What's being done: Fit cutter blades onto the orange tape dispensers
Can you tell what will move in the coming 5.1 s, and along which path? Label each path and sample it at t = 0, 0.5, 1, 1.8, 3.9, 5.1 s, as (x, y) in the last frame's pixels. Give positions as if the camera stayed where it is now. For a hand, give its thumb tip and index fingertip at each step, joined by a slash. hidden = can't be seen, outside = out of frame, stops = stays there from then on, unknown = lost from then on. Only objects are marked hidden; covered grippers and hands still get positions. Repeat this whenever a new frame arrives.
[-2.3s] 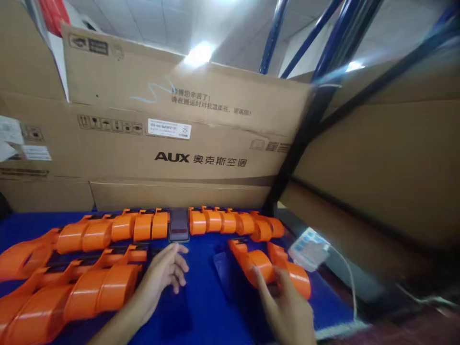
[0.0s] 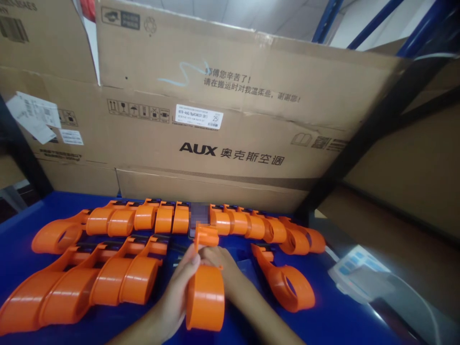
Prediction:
orange tape dispenser: (206, 286) (215, 298) (198, 280) (190, 277) (193, 281) (197, 291)
silver cutter blade: hidden (196, 259) (218, 230) (221, 225) (202, 225) (208, 228)
left hand: (199, 253)/(209, 247) (209, 273)/(221, 260) (190, 248)/(199, 244) (188, 243)/(206, 256) (190, 242)/(205, 264) (196, 244)/(210, 261)
right hand: (195, 262)/(195, 265) (214, 257)/(209, 263) (223, 233)/(219, 228) (227, 226)/(228, 222) (219, 239)/(213, 217) (192, 266)/(189, 269)

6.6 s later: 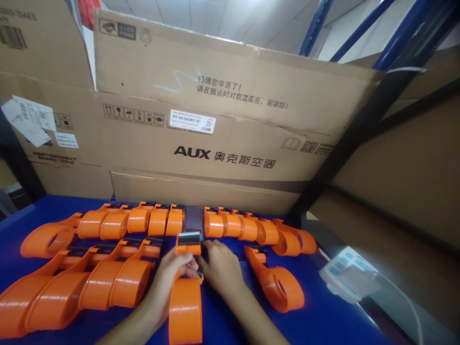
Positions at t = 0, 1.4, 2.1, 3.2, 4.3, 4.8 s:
orange tape dispenser: (186, 300) (189, 299) (191, 301) (192, 312) hidden (200, 296)
small blue side cap: hidden (205, 250) (204, 256) (199, 252) hidden (189, 243)
left hand: (192, 251)/(192, 256) (194, 247)/(193, 240) (198, 249)/(196, 241) (200, 251)/(205, 245) unknown
right hand: (201, 252)/(204, 253) (206, 252)/(211, 260) (208, 256)/(213, 264) (200, 251)/(203, 244) (219, 254)/(227, 264) (212, 240)/(217, 250)

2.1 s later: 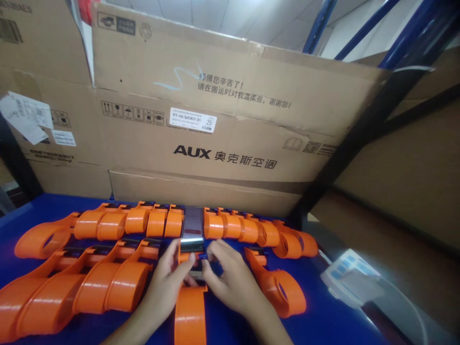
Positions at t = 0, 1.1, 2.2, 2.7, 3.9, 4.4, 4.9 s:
orange tape dispenser: (190, 305) (190, 316) hidden (199, 299) (211, 274) (211, 273) (185, 252)
small blue side cap: (203, 258) (198, 254) hidden (188, 245) (188, 247) (188, 251) hidden
translucent blue flap: hidden hidden hidden (226, 272) (215, 249) (213, 249) (206, 260)
left hand: (197, 251)/(196, 242) (199, 253)/(205, 246) unknown
right hand: (208, 258)/(212, 267) (199, 253)/(202, 246) (218, 255)/(227, 266) (212, 242)/(217, 252) (209, 251)/(207, 235) (208, 254)/(207, 233) (198, 274)/(200, 237)

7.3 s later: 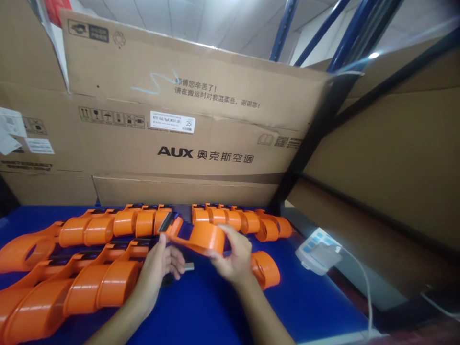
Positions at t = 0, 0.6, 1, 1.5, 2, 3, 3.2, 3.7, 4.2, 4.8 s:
orange tape dispenser: (199, 238) (324, 264) (296, 281) (291, 281) stops
orange tape dispenser: (267, 227) (267, 227) (267, 227) (267, 227) (267, 224) (235, 222) (193, 246) (159, 266) (167, 272) (175, 279)
black plastic blade holder: (167, 222) (286, 233) hidden hidden hidden hidden hidden hidden hidden hidden
silver cutter blade: (188, 266) (188, 266) (188, 266) (188, 266) (188, 266) (188, 266) (188, 266) (188, 266) (190, 247) (198, 226)
left hand: (165, 232)/(179, 244) (191, 255)/(194, 259) (196, 271)/(200, 271) (193, 267)/(197, 270) (194, 266)/(196, 266) (178, 243)/(183, 231) (170, 237)/(177, 224) (156, 233)/(169, 247) unknown
right hand: (207, 251)/(214, 226) (335, 259)/(340, 272) (298, 275)/(306, 285) (271, 234)/(277, 232) (264, 228)/(274, 229) (242, 231)/(262, 241) (197, 270)/(216, 278) (194, 256)/(193, 253) (197, 249)/(195, 251) (205, 222)/(205, 226)

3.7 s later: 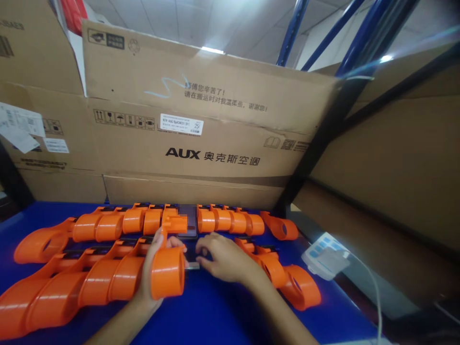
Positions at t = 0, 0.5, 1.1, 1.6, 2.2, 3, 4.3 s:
orange tape dispenser: (168, 263) (175, 269) (183, 276) (180, 271) (180, 270) (188, 274) hidden
silver cutter blade: (193, 265) (196, 246) (205, 225) (204, 224) (203, 224) (200, 224) hidden
right hand: (201, 255)/(200, 252) (203, 249)/(201, 250) (213, 222)/(211, 227) (211, 223)/(210, 226) (210, 225)/(209, 228) (206, 228)/(201, 228) (199, 245)/(198, 242)

